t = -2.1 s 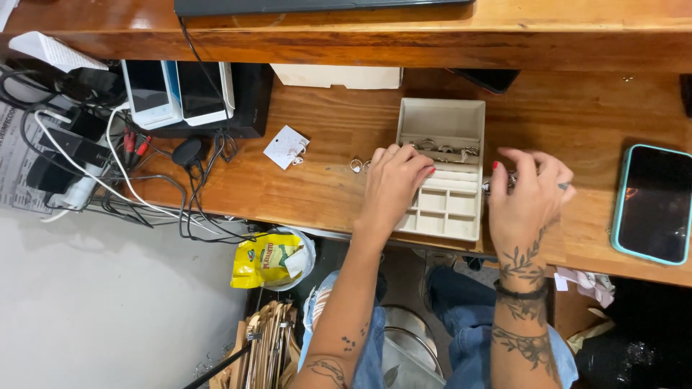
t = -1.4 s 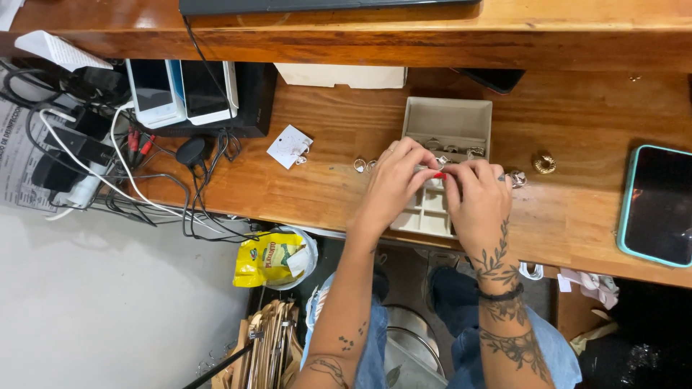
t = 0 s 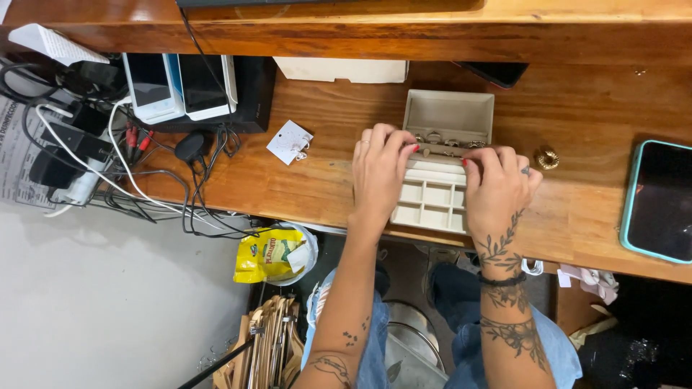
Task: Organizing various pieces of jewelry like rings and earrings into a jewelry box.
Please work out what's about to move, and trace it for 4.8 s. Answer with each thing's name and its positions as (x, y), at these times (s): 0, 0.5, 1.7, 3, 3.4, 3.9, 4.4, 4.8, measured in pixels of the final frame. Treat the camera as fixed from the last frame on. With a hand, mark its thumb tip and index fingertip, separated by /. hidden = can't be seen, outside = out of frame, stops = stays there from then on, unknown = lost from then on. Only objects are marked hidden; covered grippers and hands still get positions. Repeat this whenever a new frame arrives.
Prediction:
left hand: (414, 148)/(411, 145) (370, 142)/(369, 138) (431, 153)/(428, 151) (412, 122)/(409, 108) (422, 138)/(428, 132) (419, 148)/(422, 144) (385, 131)/(382, 127) (440, 155)/(439, 141)
right hand: (467, 162)/(470, 158) (523, 153)/(519, 150) (454, 157)/(459, 155) (489, 152)/(491, 142) (478, 159)/(477, 143) (484, 147)/(488, 140) (513, 152)/(515, 140) (453, 160)/(458, 148)

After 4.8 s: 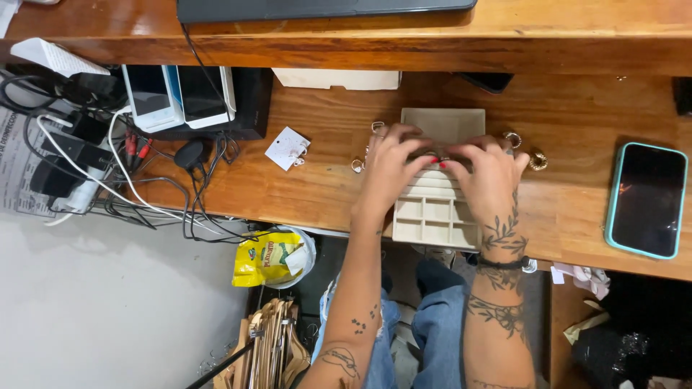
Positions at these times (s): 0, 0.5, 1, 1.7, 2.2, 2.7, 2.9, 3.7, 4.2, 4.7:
chunky silver ring: hidden (408, 132) hidden hidden hidden hidden hidden (386, 132) stops
left hand: (433, 159)/(432, 146) (413, 136)/(412, 128) (384, 138)/(390, 131) (409, 136)/(410, 131) (418, 142)/(415, 134) (430, 152)/(427, 142) (439, 164)/(433, 145) (446, 190)/(441, 143) (363, 134)/(366, 127) (377, 137)/(380, 132)
right hand: (446, 163)/(451, 152) (490, 141)/(493, 134) (508, 152)/(516, 149) (465, 154)/(471, 146) (452, 157)/(458, 145) (461, 154)/(468, 145) (460, 151)/(465, 142) (539, 145)/(533, 126) (643, 163)/(678, 151) (528, 171)/(548, 152)

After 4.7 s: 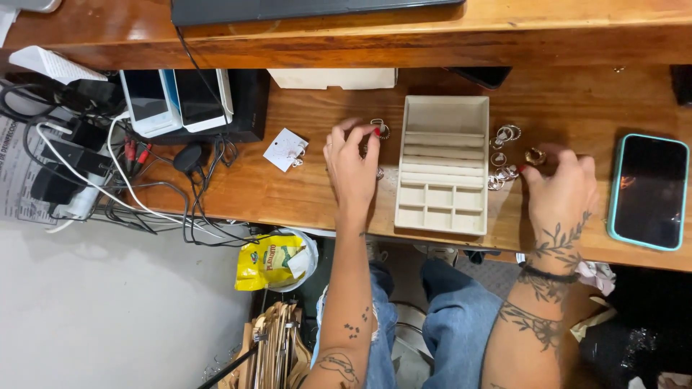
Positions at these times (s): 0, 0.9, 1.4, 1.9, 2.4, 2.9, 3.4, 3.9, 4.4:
chunky gold ring: (535, 157) (463, 188) (450, 195) (438, 203) (435, 208) stops
dark ornate silver ring: hidden hidden hidden hidden hidden hidden hidden (496, 146) (468, 139)
left hand: (373, 137)/(376, 131) (386, 139)/(388, 134) (406, 146)/(408, 140) (407, 147)/(409, 140) (387, 143)/(380, 123) (393, 145)/(385, 127) (394, 142)/(389, 121) (390, 138)/(385, 118) (388, 135)/(382, 113)
right hand: (525, 166)/(546, 147) (460, 193)/(453, 182) (438, 215)/(431, 208) (435, 208)/(429, 186) (486, 146)/(485, 115) (488, 151)/(480, 122) (501, 150)/(496, 135) (505, 141)/(505, 128) (473, 142)/(484, 118)

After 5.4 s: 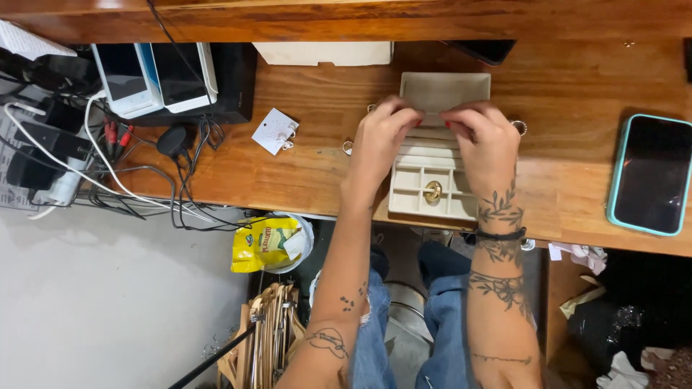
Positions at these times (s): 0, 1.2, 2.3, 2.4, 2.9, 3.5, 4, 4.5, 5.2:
textured silver band ring: (519, 128) (519, 128) (518, 129) (515, 124) (445, 127) (448, 127) (454, 128) stops
left hand: (414, 118)/(424, 119) (410, 124)/(419, 125) (422, 127)/(431, 114) (421, 126)/(431, 115) (420, 128)/(428, 116) (436, 128)/(440, 122) (427, 121)/(430, 111) (402, 119)/(406, 112) (352, 136)/(350, 122)
right hand: (452, 121)/(442, 116) (439, 128)/(427, 119) (508, 129)/(520, 116) (513, 125)/(517, 116) (457, 128)/(450, 122) (456, 129)/(448, 122) (519, 118)/(518, 108) (540, 141)/(533, 121) (532, 156)/(522, 140)

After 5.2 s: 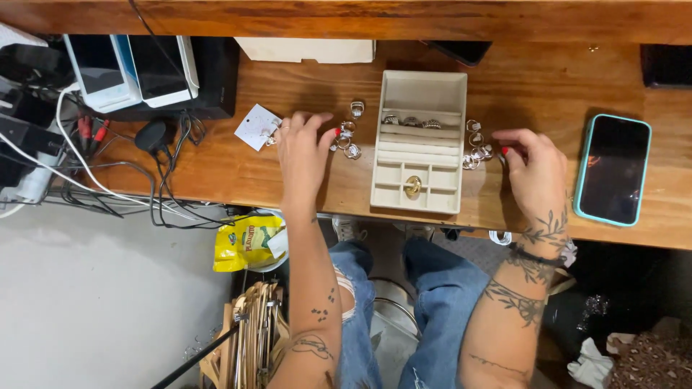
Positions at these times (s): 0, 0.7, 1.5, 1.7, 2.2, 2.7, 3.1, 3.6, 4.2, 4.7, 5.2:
ring with pink oval stone: (486, 152) (484, 152) (484, 152) (484, 152) (484, 152) (480, 150) (488, 136) (502, 114) (477, 123) stops
silver ring with clear stone: hidden hidden hidden hidden hidden hidden (347, 134) (359, 115) (398, 111) (400, 111) (397, 106)
left hand: (334, 132)/(332, 118) (367, 116)/(370, 101) (458, 130)/(456, 128) (459, 129)/(455, 128) (420, 111)/(417, 101) (354, 152)/(336, 127) (354, 138)/(347, 122) (356, 115)/(359, 107) (393, 108)/(391, 100) (399, 111)/(393, 94) (392, 107)/(393, 98)
right hand: (505, 151)/(496, 136) (490, 156)/(490, 137) (493, 147)/(498, 127) (494, 147)/(497, 128) (494, 149)/(494, 132) (479, 152)/(480, 135) (499, 131)/(502, 132) (505, 117)/(510, 102) (493, 115)/(490, 111) (487, 114)/(489, 110) (486, 113)/(489, 113)

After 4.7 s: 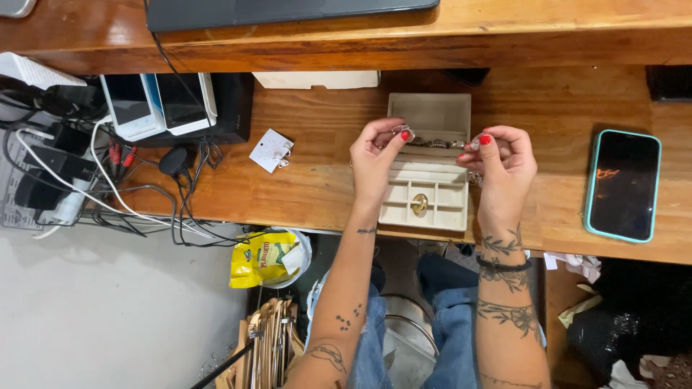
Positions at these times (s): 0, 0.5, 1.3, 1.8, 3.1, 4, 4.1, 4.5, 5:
ring with pink oval stone: (476, 144) (476, 139) (474, 140) (464, 140) (450, 171) stops
silver ring with clear stone: (404, 132) (401, 127) (396, 124) (409, 128) (427, 139) (440, 146) (430, 142) (395, 128) (396, 131)
thin silver ring: hidden hidden hidden hidden hidden (478, 155) (496, 149) (524, 158) hidden
left hand: (404, 131)/(397, 116) (396, 129)/(398, 120) (393, 127)/(397, 125) (407, 132)/(404, 128) (427, 144)/(424, 141) (439, 153)/(438, 145) (418, 140)/(420, 137) (398, 132)/(394, 113) (396, 132)/(393, 122)
right hand: (488, 133)/(490, 130) (487, 132)/(491, 132) (486, 133)/(489, 132) (474, 137)/(478, 132) (457, 167)/(459, 156) (481, 150)/(478, 139) (506, 146)/(503, 137) (538, 158)/(527, 145) (504, 153)/(506, 136)

